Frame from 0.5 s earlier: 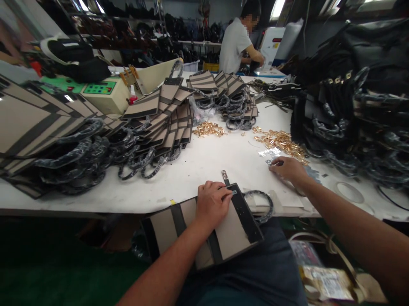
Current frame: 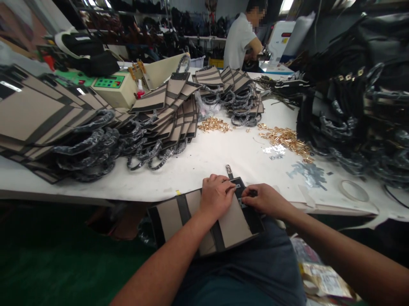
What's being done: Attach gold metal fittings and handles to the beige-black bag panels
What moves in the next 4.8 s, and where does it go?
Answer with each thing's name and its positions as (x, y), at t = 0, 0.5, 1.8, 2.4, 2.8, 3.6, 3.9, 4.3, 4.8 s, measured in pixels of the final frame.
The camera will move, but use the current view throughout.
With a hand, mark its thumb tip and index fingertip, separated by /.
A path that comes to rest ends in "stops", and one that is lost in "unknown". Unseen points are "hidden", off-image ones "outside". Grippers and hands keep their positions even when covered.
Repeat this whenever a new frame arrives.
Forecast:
tape-wrapped hand tool: hidden hidden (244, 175) (251, 172) (240, 176) (246, 179) (249, 180) (251, 182) (257, 189)
left hand: (234, 188)/(235, 188) (235, 188)/(235, 188) (231, 186)/(232, 180) (230, 186)/(227, 186) (231, 185)/(224, 189) (228, 184)/(227, 186) (237, 203)/(232, 186) (248, 246)/(250, 212) (247, 246)/(250, 211)
right hand: (243, 201)/(243, 202) (245, 201)/(244, 203) (236, 168)/(241, 183) (253, 156)/(255, 175) (234, 166)/(241, 181) (243, 168)/(247, 183) (241, 168)/(246, 182) (244, 166)/(249, 180) (255, 171)/(260, 185)

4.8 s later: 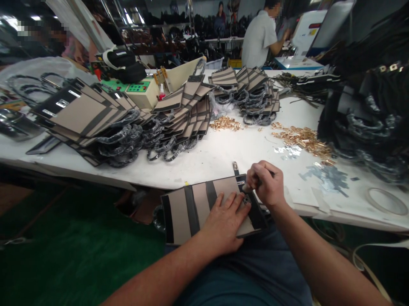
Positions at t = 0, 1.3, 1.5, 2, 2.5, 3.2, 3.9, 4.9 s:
beige-black bag panel with handles: (211, 211) (210, 207) (210, 209) (211, 208) (203, 215) (188, 233) (234, 213) (230, 194)
tape-wrapped hand tool: (256, 181) (250, 195) (241, 200) (254, 191) (316, 247) hidden hidden (273, 170)
left hand: (245, 237)/(251, 205) (241, 241)/(249, 206) (240, 238)/(249, 202) (241, 241)/(248, 206) (238, 228)/(245, 208) (136, 211)/(159, 181) (191, 163)/(210, 158) (209, 163)/(213, 166)
right hand: (255, 164)/(259, 178) (243, 184)/(249, 201) (227, 196)/(234, 209) (255, 177)/(259, 194) (337, 228)/(339, 252) (279, 169)/(256, 187) (273, 162)/(262, 165) (255, 164)/(258, 172)

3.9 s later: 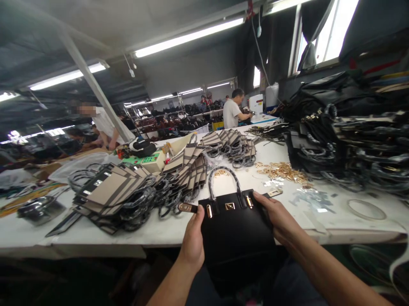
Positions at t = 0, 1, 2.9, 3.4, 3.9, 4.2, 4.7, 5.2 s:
beige-black bag panel with handles: (236, 238) (238, 232) hidden hidden (233, 268) (240, 260) (241, 231) (241, 234)
tape-wrapped hand tool: hidden (263, 200) hidden hidden hidden (248, 214) (269, 236) (271, 237)
left hand: (201, 205)/(212, 200) (215, 207)/(219, 209) unknown
right hand: (250, 194)/(247, 198) (248, 199)/(254, 206) unknown

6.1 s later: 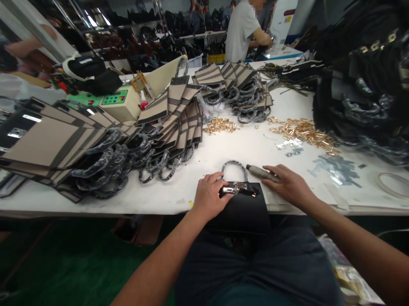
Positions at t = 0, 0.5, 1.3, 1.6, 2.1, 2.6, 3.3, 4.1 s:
beige-black bag panel with handles: (241, 211) (241, 206) (245, 203) stops
tape-wrapped hand tool: (263, 173) (269, 158) (228, 167) (227, 165) (226, 167) (251, 184) (245, 171) (228, 167)
left hand: (229, 194)/(229, 187) (232, 194)/(229, 188) (231, 195)/(227, 197) (231, 199)/(228, 198) (232, 197)/(230, 190) (234, 197)/(233, 184) (233, 198)/(226, 196) (235, 198)/(226, 198)
right hand: (265, 179)/(264, 170) (272, 136)/(271, 139) (218, 149)/(221, 149) (220, 147)/(223, 147) (218, 150)/(221, 149) (236, 160)/(234, 160) (244, 150)/(248, 149) (220, 150)/(223, 149)

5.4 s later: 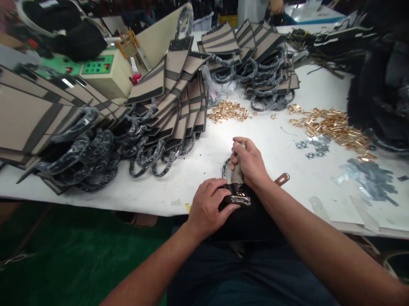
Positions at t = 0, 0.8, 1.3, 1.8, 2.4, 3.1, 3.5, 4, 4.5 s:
beige-black bag panel with handles: (251, 218) (263, 250) hidden hidden (323, 274) (325, 258) (330, 262) (322, 257) (323, 258)
tape-wrapped hand tool: (238, 171) (364, 239) hidden hidden (284, 200) (307, 186) (342, 206) (286, 234) (279, 232)
narrow silver backing plate: hidden hidden hidden hidden (258, 211) (255, 202) (256, 203) (252, 201) (251, 200)
square silver backing plate: hidden hidden hidden hidden (254, 239) (253, 225) (255, 227) (251, 225) (249, 224)
left hand: (235, 201)/(231, 196) (217, 211)/(218, 191) unknown
right hand: (234, 141)/(236, 139) (320, 229)/(316, 219) unknown

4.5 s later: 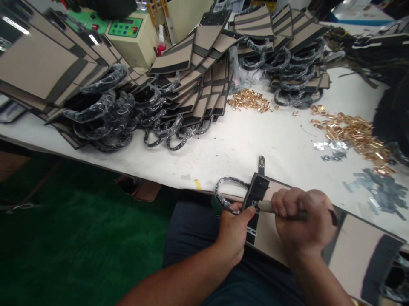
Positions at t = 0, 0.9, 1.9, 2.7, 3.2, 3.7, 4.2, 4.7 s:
beige-black bag panel with handles: (326, 242) (319, 244) (326, 248) (326, 248) (327, 245) (317, 231) (307, 223) (309, 218)
tape-wrapped hand tool: (291, 211) (275, 208) (277, 197) (300, 203) (296, 207) (296, 203) (340, 168) (384, 165)
left hand: (257, 206)/(252, 210) (254, 212)/(251, 213) (233, 227)/(226, 212) (256, 199)/(266, 183) (254, 199)/(264, 182) (245, 193)/(257, 179) (242, 190)/(255, 176) (243, 188)/(256, 175)
right hand: (303, 196)/(302, 214) (262, 194)/(270, 215) (271, 192)/(267, 186) (275, 189)/(268, 185) (271, 195)/(264, 189) (265, 195)/(258, 184) (323, 164)/(316, 164) (365, 168)/(358, 166)

